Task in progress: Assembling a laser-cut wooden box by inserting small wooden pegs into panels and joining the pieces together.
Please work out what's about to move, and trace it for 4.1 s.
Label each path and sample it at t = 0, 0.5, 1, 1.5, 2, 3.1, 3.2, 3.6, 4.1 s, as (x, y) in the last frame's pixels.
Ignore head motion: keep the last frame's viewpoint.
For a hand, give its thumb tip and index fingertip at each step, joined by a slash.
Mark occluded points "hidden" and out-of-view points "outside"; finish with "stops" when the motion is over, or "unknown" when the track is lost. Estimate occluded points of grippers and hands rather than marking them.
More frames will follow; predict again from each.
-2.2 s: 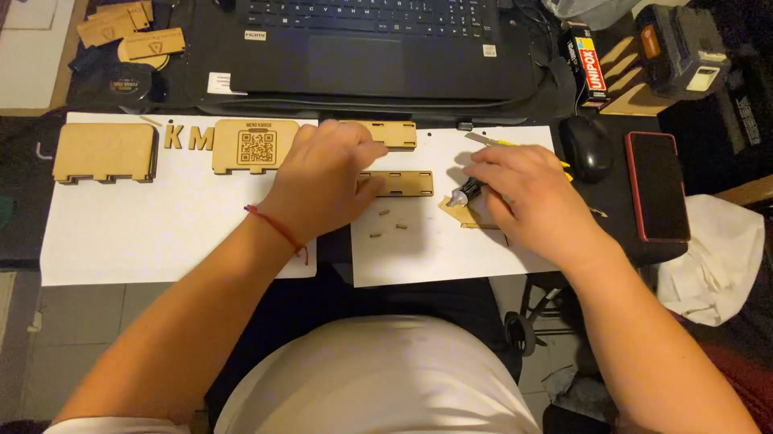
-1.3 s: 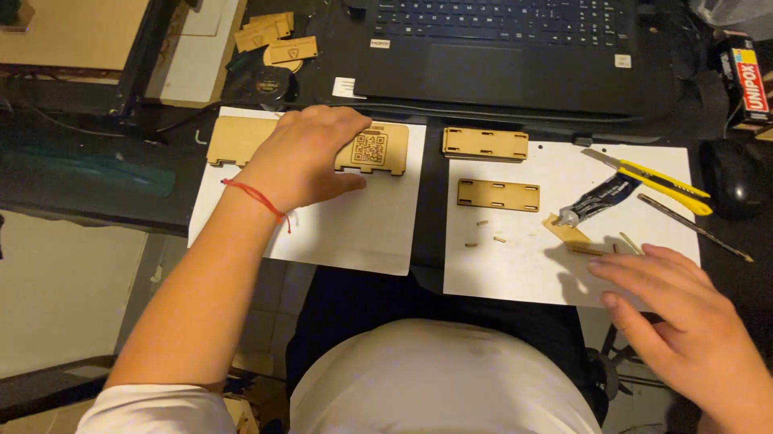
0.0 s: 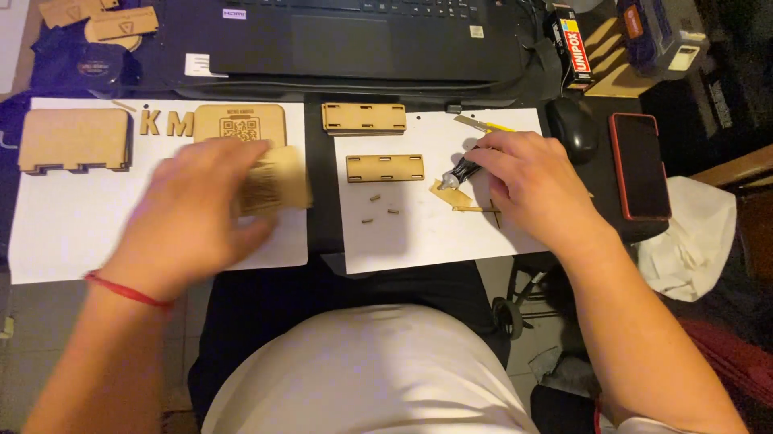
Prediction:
wooden panel with engraved QR code: (260, 183) (245, 191) (289, 194) (294, 192) (301, 191) (294, 192) stops
black glue tube: (464, 169) (477, 168) (482, 169) (478, 165) (478, 166) (477, 168) (476, 168) (483, 168) (483, 168)
left hand: (270, 226)/(267, 146) (249, 231)/(249, 157) (294, 228)/(291, 165) (297, 230)/(289, 166) (307, 237)/(311, 174) (425, 197)/(431, 195) (427, 201)/(431, 193) (433, 202)/(435, 196) (429, 184)/(437, 185)
right hand: (501, 181)/(468, 156) (491, 178)/(481, 168) (487, 188)/(467, 167) (490, 175)/(471, 161) (487, 177)/(469, 160) (491, 181)/(468, 166) (491, 181)/(468, 166) (520, 176)/(501, 158) (520, 202)/(515, 196)

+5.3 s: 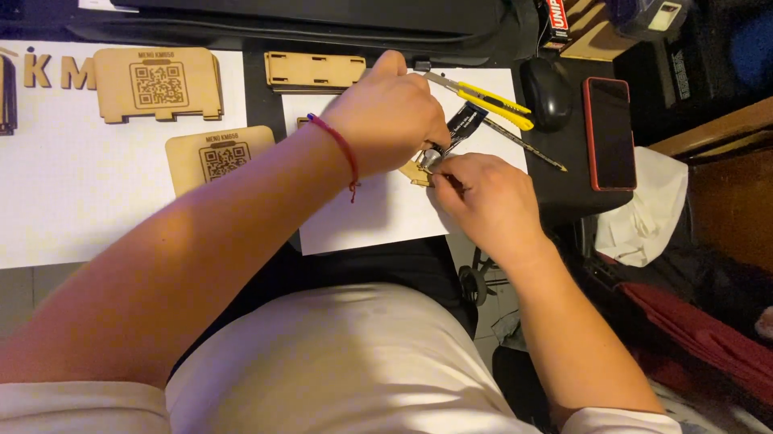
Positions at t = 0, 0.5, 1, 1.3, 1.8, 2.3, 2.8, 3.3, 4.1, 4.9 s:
wooden panel with engraved QR code: (222, 159) (222, 159) (222, 159) (222, 159) (207, 170) (197, 181) (254, 367) outside outside outside
thin wooden applicator stick: (431, 172) (429, 175) (430, 177) (443, 173) (437, 193) (433, 236) (430, 289) (439, 340) (453, 358) (457, 352)
left hand: (376, 124)/(406, 157) (375, 114)/(377, 138) (399, 135)/(410, 172) (392, 117)/(439, 113) (223, 181)/(208, 136) (235, 197)/(220, 129) (276, 271)/(296, 229) (340, 413)/(364, 330) outside/(369, 344) outside/(371, 358)
right hand: (443, 179)/(442, 184) (446, 181)/(437, 180) (443, 180)/(444, 193) (455, 177)/(455, 190) (450, 201)/(446, 193) (443, 261)/(428, 233) (435, 302)/(439, 294) (457, 351)/(457, 348) (473, 367)/(476, 371) (481, 363)/(479, 362)

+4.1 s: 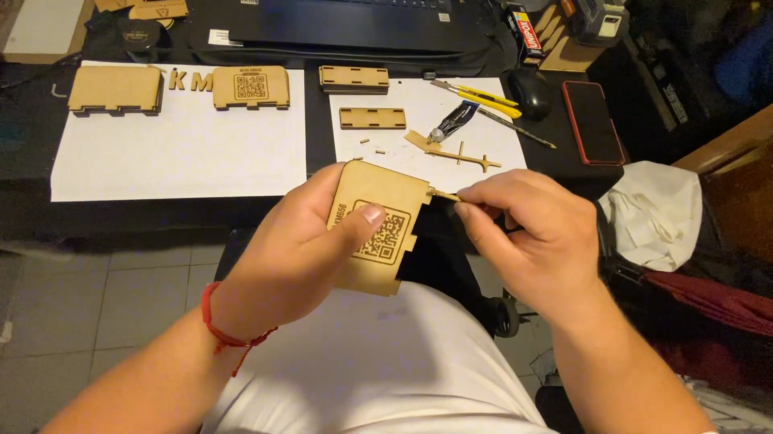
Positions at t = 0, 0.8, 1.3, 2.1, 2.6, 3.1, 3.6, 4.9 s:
thin wooden applicator stick: (448, 195) (451, 194) (444, 210) (427, 240) (429, 234) (425, 248) (449, 202) (459, 198)
right hand: (463, 201)/(466, 204) (469, 200)/(468, 201) (460, 212)/(458, 212) (440, 244)/(442, 242) (444, 243)/(443, 234) (444, 253)/(441, 246) (467, 210)/(462, 200) (481, 202)/(476, 202)

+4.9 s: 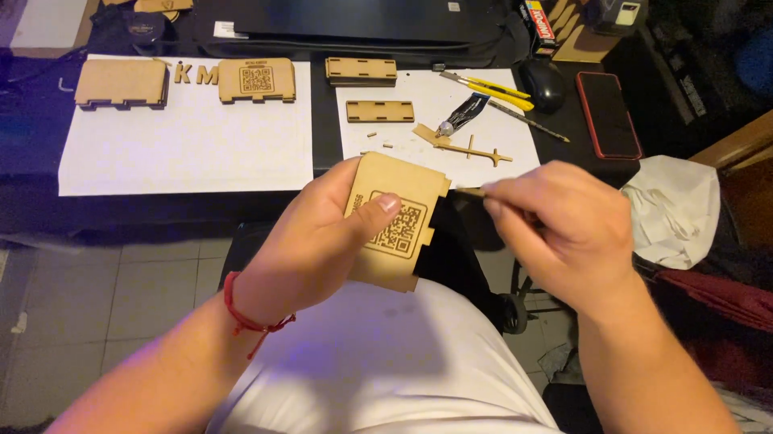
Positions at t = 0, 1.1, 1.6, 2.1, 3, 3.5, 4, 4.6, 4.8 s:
wooden panel with engraved QR code: (395, 223) (398, 200) (411, 76) (482, 94) (484, 102) (485, 102) (479, 88) (439, 54) (439, 68)
thin wooden applicator stick: (471, 192) (442, 215) (474, 153) (447, 144) (445, 144) (444, 144) (455, 135) (492, 95) (482, 99)
left hand: (396, 203)/(412, 182) (396, 176)/(413, 169) (412, 50)/(422, 42) (489, 76)/(489, 84) (491, 83)/(483, 92) (492, 83)/(485, 92) (484, 67)/(487, 78) (442, 24)/(447, 29) (442, 31)/(446, 39)
right hand: (495, 196)/(489, 196) (459, 220)/(452, 215) (485, 162)/(479, 160) (458, 151)/(453, 152) (458, 153)/(454, 154) (458, 151)/(454, 152) (467, 140)/(464, 138) (506, 95)/(505, 89) (496, 98)/(495, 91)

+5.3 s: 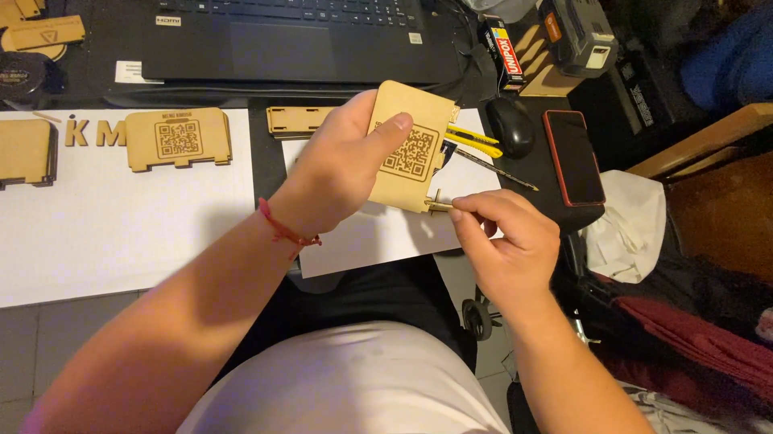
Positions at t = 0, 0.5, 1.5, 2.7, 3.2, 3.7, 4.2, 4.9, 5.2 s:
wooden panel with engraved QR code: (409, 147) (409, 150) (409, 154) (413, 159) (412, 158) (411, 161) (423, 199) (410, 195) (409, 199)
thin wooden applicator stick: (442, 205) (442, 211) (449, 203) (454, 211) (439, 233) (476, 206) (468, 225) (484, 219) (451, 237)
left hand: (411, 115)/(419, 112) (406, 121)/(424, 121) (408, 124)/(425, 123) (411, 131)/(428, 129) (409, 129)/(427, 129) (405, 132)/(405, 124) (410, 159)/(432, 162) (400, 162)/(395, 149) (397, 158)/(419, 175)
right hand: (459, 205)/(455, 201) (458, 213)/(452, 214) (465, 207)/(466, 205) (472, 213)/(471, 218) (458, 234)/(453, 238) (492, 213)/(490, 208) (482, 230)/(471, 226) (502, 223)/(495, 229) (472, 244)/(461, 245)

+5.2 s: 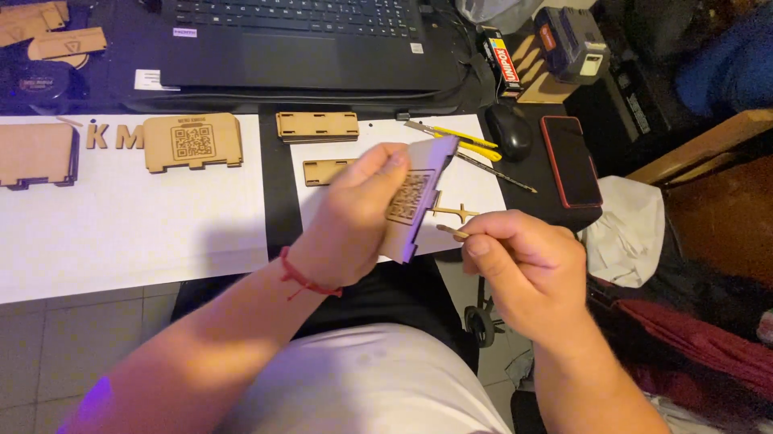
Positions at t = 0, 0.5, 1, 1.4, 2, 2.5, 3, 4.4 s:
wooden panel with engraved QR code: (413, 197) (430, 195) (433, 195) (433, 197) (437, 201) (436, 200) (433, 203) (455, 132)
thin wooden applicator stick: (453, 231) (456, 216) (459, 221) (444, 249) (453, 241) (464, 224) (492, 227) (420, 208)
left hand: (402, 158)/(422, 174) (421, 153)/(440, 167) (423, 153)/(438, 171) (426, 153)/(439, 170) (430, 155)/(441, 174) (428, 154)/(443, 173) (425, 158)/(441, 175) (449, 108)/(460, 122)
right hand: (473, 237)/(463, 239) (472, 220)/(465, 226) (475, 226)/(466, 227) (462, 254)/(451, 258) (472, 245)/(461, 257) (481, 233)/(473, 232) (506, 237)/(493, 236) (433, 216)/(430, 213)

